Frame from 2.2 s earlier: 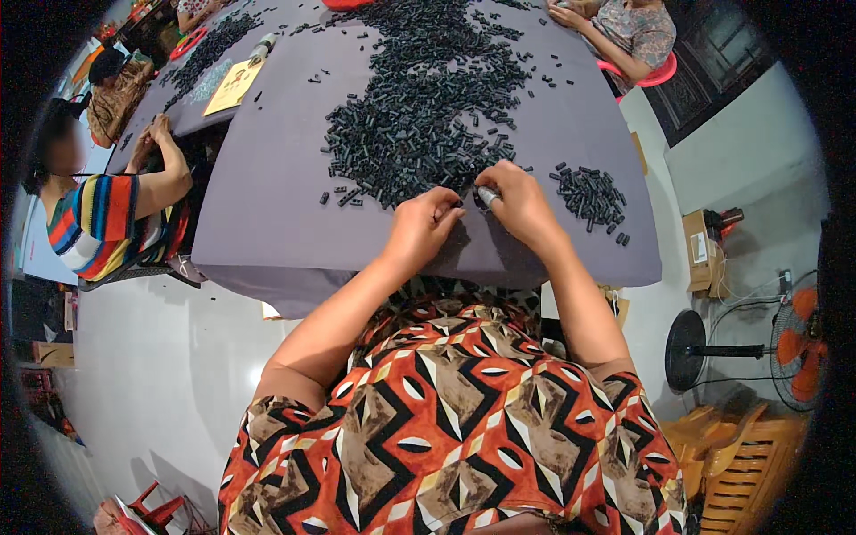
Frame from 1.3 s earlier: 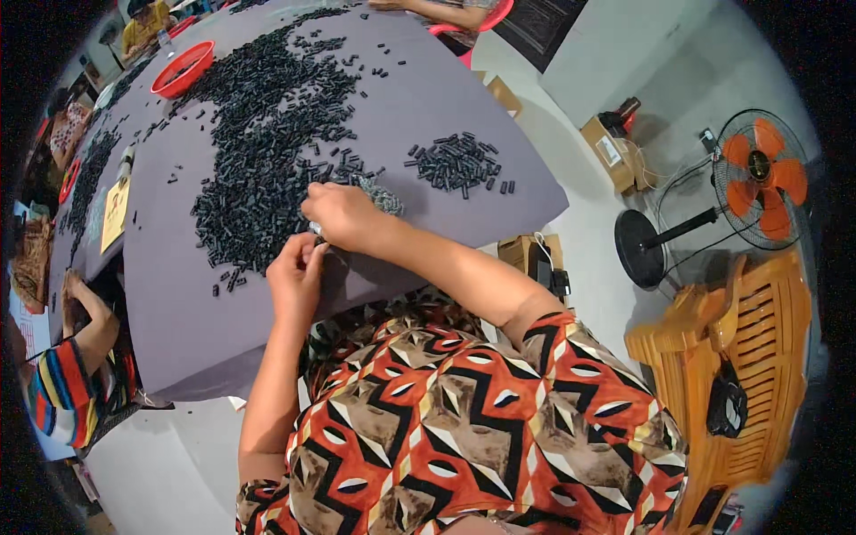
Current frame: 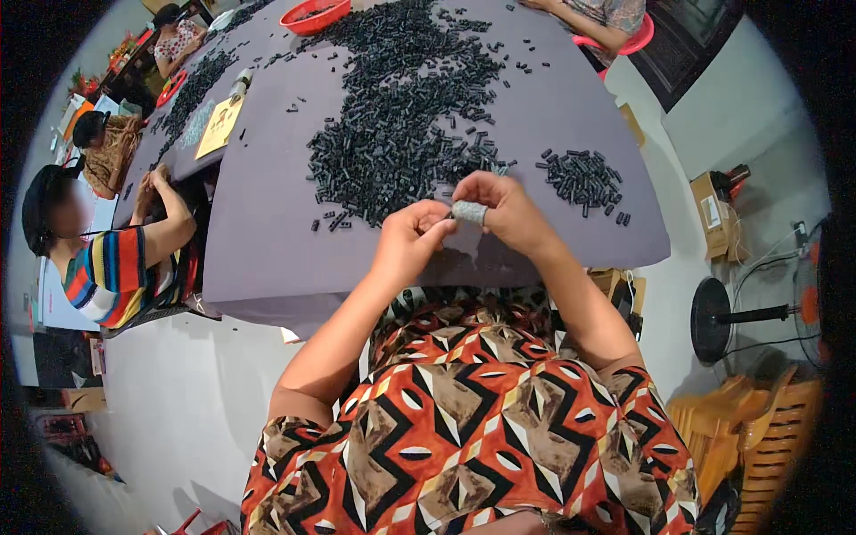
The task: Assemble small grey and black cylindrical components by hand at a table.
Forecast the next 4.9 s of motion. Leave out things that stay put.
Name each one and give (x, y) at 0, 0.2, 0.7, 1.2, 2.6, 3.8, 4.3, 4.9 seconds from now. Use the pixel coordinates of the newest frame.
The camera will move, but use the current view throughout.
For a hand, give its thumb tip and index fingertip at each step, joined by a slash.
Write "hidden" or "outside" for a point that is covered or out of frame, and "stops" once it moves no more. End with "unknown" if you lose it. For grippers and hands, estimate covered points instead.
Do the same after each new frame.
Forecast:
small black cylindrical component: (449, 214) (455, 224) (453, 221) (463, 216) (461, 225) hidden (467, 236) (466, 233)
left hand: (452, 223)/(450, 220) (449, 229)/(453, 227) (451, 229)/(453, 225) (460, 226)/(459, 222) (461, 236)/(463, 234) (461, 245)/(464, 243) (459, 240)/(464, 241) (456, 234)/(458, 232)
right hand: (460, 212)/(457, 201) (461, 226)/(462, 218) (461, 225)/(458, 214) (473, 221)/(472, 213) (472, 221)/(463, 218) (472, 240)/(472, 238) (465, 249)/(471, 239) (464, 249)/(461, 224)

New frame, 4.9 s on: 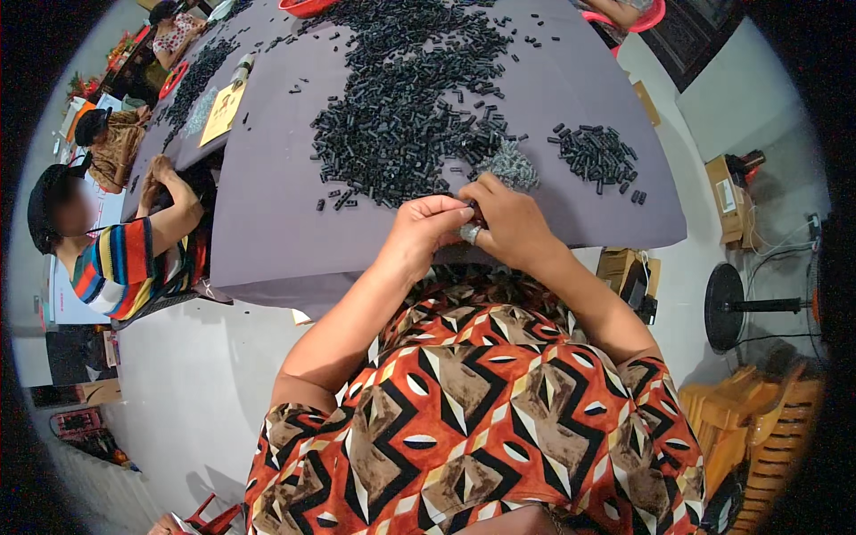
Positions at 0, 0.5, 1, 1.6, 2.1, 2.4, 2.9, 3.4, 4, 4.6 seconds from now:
left hand: (464, 210)/(467, 209) (453, 203)/(467, 209) (457, 206)/(464, 214) (462, 179)/(460, 170) (451, 167)/(449, 164) (449, 171)/(444, 168) (450, 190)/(447, 182) (471, 178)/(470, 167) (472, 180)/(477, 172) (464, 195)/(466, 180)
right hand: (473, 226)/(470, 200) (451, 223)/(455, 200) (449, 222)/(462, 209) (557, 160)/(563, 142) (529, 182)/(527, 166) (488, 197)/(483, 186) (506, 193)/(507, 181) stops

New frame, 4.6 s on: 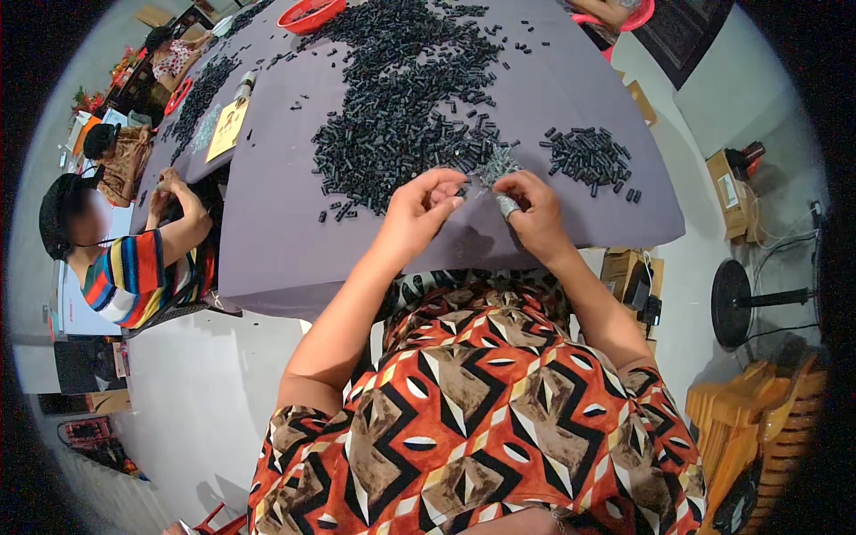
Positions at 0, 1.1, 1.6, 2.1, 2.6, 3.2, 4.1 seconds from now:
small black cylindrical component: (461, 191) (472, 213) (466, 209) (472, 211) (457, 208) (462, 220) (472, 231)
left hand: (460, 202)/(461, 187) (462, 206)/(468, 208) (457, 201)/(462, 208) (463, 205)/(467, 209) (458, 214)/(459, 188) (463, 230)/(473, 188) (464, 239)/(477, 184)
right hand: (504, 202)/(501, 189) (481, 223)/(478, 211) (483, 218)/(481, 205) (481, 220)/(479, 209) (485, 218)/(481, 204) (480, 224)/(474, 211) (495, 234)/(481, 220)

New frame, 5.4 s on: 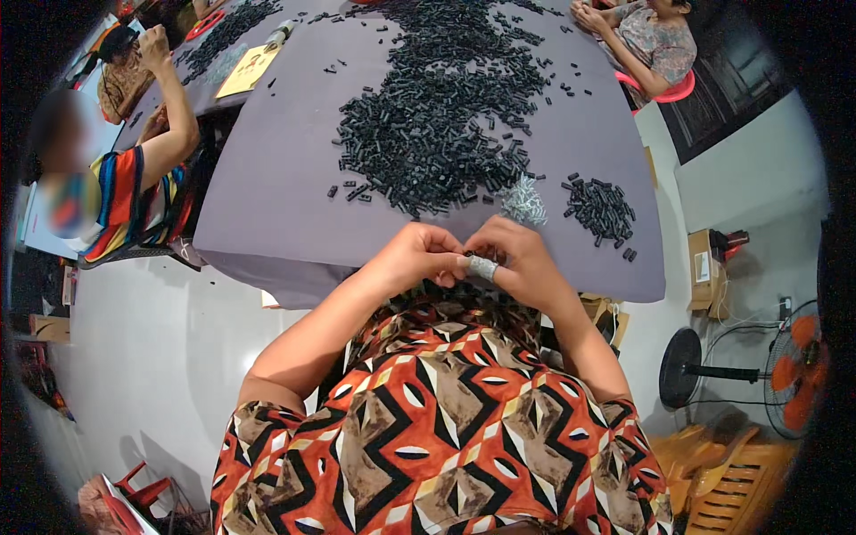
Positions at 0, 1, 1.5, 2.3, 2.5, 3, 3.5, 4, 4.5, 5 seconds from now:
small black cylindrical component: (464, 255) (445, 218) (451, 235) (446, 230) (439, 227) (472, 217) (496, 221) (492, 208) (495, 211) (488, 203)
left hand: (461, 263)/(463, 259) (436, 220)/(445, 225) (442, 230)/(452, 237) (437, 232)/(446, 233) (436, 231)/(442, 228) (465, 225)/(472, 219) (486, 228)/(494, 222) (487, 215)/(489, 205) (489, 215)/(497, 216) (484, 205)/(489, 206)
right hand: (476, 264)/(473, 251) (472, 229)/(463, 202) (457, 249)/(457, 227) (495, 209)/(485, 196) (489, 208)/(481, 194) (494, 221)/(487, 203) (524, 229)/(512, 213) (518, 215)/(518, 205) (515, 212)/(510, 205) (506, 203)/(492, 181)

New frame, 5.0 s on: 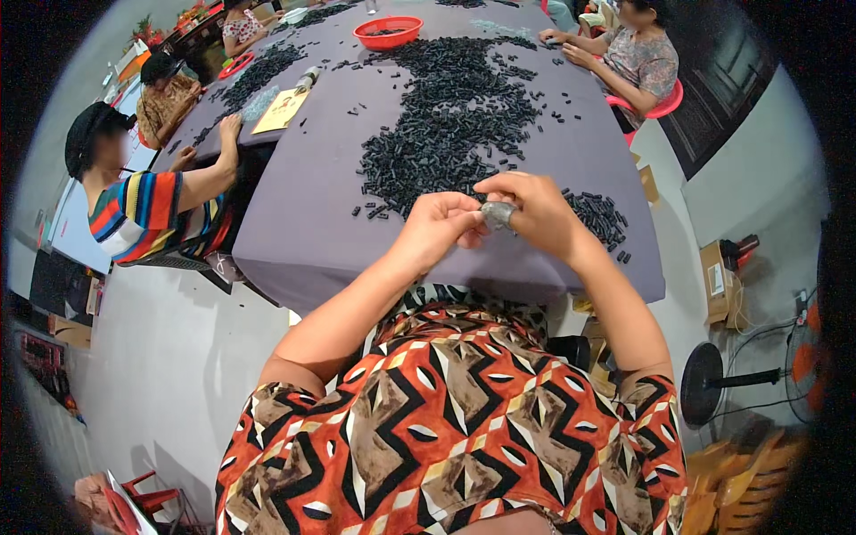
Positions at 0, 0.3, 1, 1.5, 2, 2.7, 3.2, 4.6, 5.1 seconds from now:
small black cylindrical component: (481, 211) (481, 209) (478, 206) (465, 205) (440, 208) hidden hidden hidden hidden
left hand: (479, 214)/(484, 216) (474, 207)/(478, 208) (475, 209)/(480, 212) (448, 201)/(469, 207) (426, 201)/(444, 206) (451, 233)/(452, 229) (464, 230)/(465, 219) (524, 187)/(524, 181) (507, 185)/(505, 178)
right hand: (496, 209)/(483, 192) (494, 226)/(485, 182) (473, 225)/(473, 199) (453, 226)/(455, 201) (435, 223)/(432, 199) (503, 235)/(504, 217) (564, 268)/(571, 223) (541, 236)/(540, 229) (543, 241)/(542, 229)

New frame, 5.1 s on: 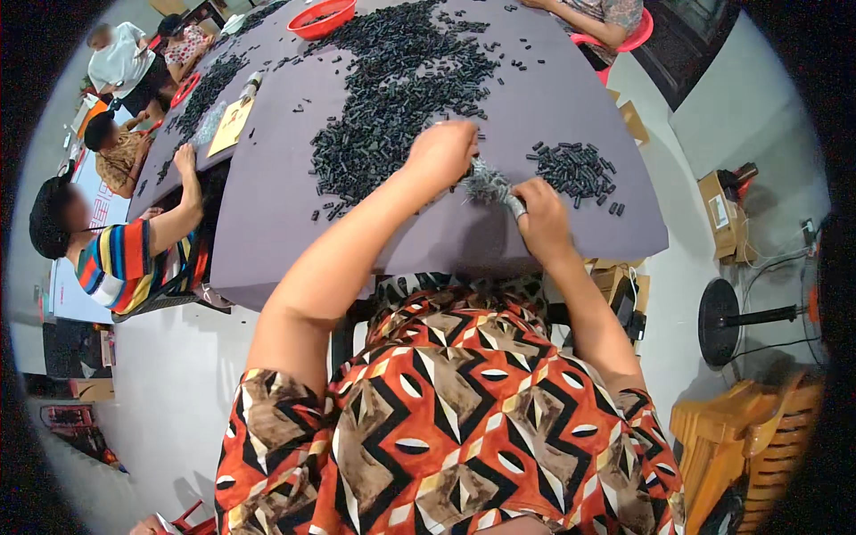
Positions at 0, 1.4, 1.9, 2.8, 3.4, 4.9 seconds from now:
small black cylindrical component: hidden (451, 174) (430, 216) (436, 212) (450, 211) (437, 203)
left hand: (470, 151)/(467, 144) (448, 182)/(445, 172) (432, 223)/(428, 216) (440, 221)/(435, 215) (454, 218)/(454, 213) (424, 199)/(428, 205)
right hand: (521, 204)/(518, 192) (531, 203)/(521, 188) (502, 203)/(493, 184) (468, 200)/(462, 192) (463, 210)/(455, 202) (456, 216)/(452, 204)

